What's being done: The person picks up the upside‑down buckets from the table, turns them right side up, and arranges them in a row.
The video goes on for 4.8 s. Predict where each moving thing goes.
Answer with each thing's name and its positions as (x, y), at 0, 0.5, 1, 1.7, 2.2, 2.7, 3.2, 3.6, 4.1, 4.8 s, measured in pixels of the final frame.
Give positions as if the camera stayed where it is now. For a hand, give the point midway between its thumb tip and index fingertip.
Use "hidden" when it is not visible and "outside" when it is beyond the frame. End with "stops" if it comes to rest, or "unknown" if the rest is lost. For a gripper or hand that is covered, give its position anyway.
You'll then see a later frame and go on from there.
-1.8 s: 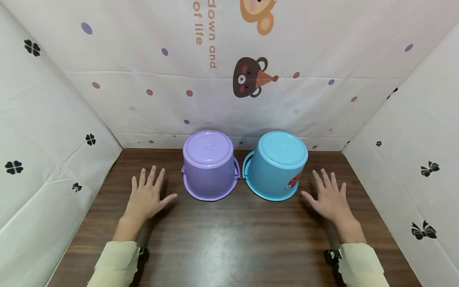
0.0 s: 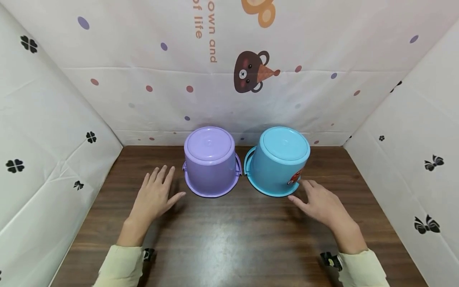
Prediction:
left hand: (178, 182) (183, 184) (186, 186) (189, 180) (188, 181) (187, 186) stops
right hand: (296, 188) (285, 194) (268, 194) (248, 182) (241, 178) (238, 185) stops

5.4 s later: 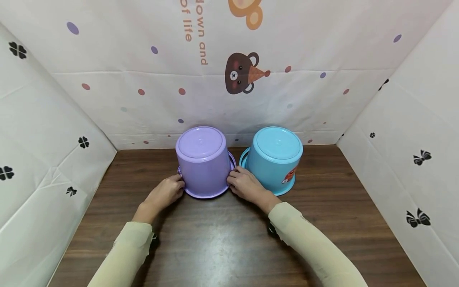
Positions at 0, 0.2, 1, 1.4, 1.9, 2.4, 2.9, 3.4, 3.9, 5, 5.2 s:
purple plastic bucket: (204, 162) (202, 161) (203, 159) (205, 160) (207, 159) (207, 158) (208, 157) (209, 151) stops
left hand: (181, 190) (180, 191) (181, 189) (177, 188) (177, 186) (179, 186) (179, 186) (177, 182) (178, 180) (172, 166) (172, 164)
right hand: (231, 186) (231, 185) (234, 184) (235, 186) (237, 185) (238, 182) (240, 181) (242, 178) (244, 173) (248, 163) (251, 161)

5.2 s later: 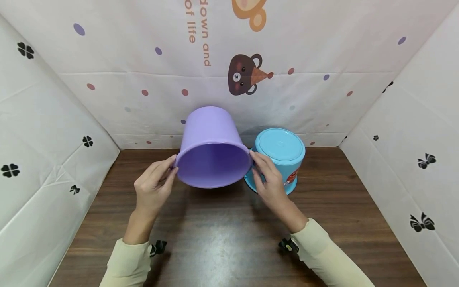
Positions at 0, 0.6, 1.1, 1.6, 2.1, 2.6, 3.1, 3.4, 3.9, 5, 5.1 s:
purple plastic bucket: (212, 148) (213, 149) (213, 153) (212, 158) (213, 160) (212, 162) (213, 162) (212, 163) (212, 164) stops
left hand: (174, 164) (173, 161) (171, 159) (173, 159) (172, 157) (172, 157) (172, 156) (172, 156) (173, 155) (176, 151) (176, 152)
right hand: (253, 162) (254, 160) (255, 158) (255, 160) (254, 159) (252, 156) (252, 153) (251, 152) (249, 152) (243, 150) (243, 151)

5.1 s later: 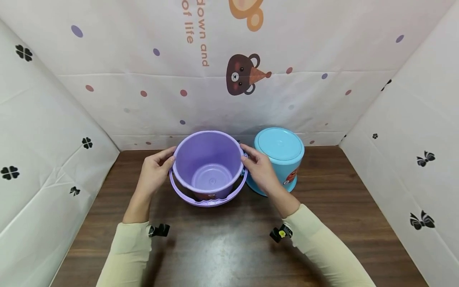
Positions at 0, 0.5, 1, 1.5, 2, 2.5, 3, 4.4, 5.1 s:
purple plastic bucket: (209, 166) (209, 167) (209, 166) (209, 166) (208, 166) (209, 165) (207, 161) (207, 153) (207, 154)
left hand: (175, 152) (176, 151) (175, 151) (172, 156) (179, 167) (181, 165) (181, 160) (180, 148) (179, 148)
right hand: (242, 151) (242, 151) (242, 151) (240, 156) (238, 163) (237, 161) (236, 157) unknown

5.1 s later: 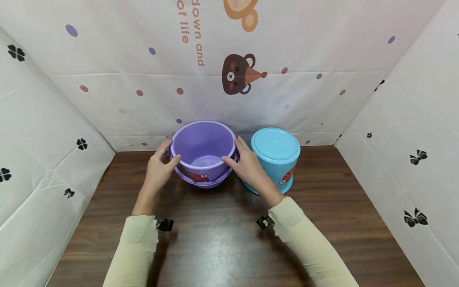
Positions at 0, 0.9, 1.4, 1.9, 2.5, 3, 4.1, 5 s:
left hand: (176, 148) (182, 143) (211, 159) (232, 173) (253, 188) (254, 190) (253, 191) (249, 193)
right hand: (229, 147) (246, 149) (276, 162) (294, 167) (307, 174) (300, 180) (295, 188) (293, 189)

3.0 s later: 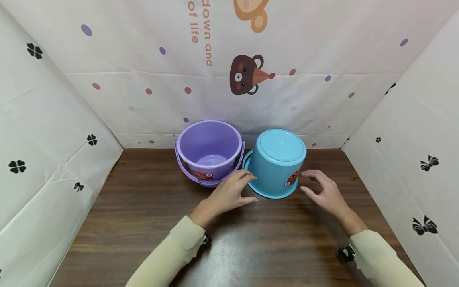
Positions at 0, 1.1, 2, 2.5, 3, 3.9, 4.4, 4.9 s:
right hand: (306, 183) (301, 190) (298, 191) (298, 191) (298, 191) (300, 194) stops

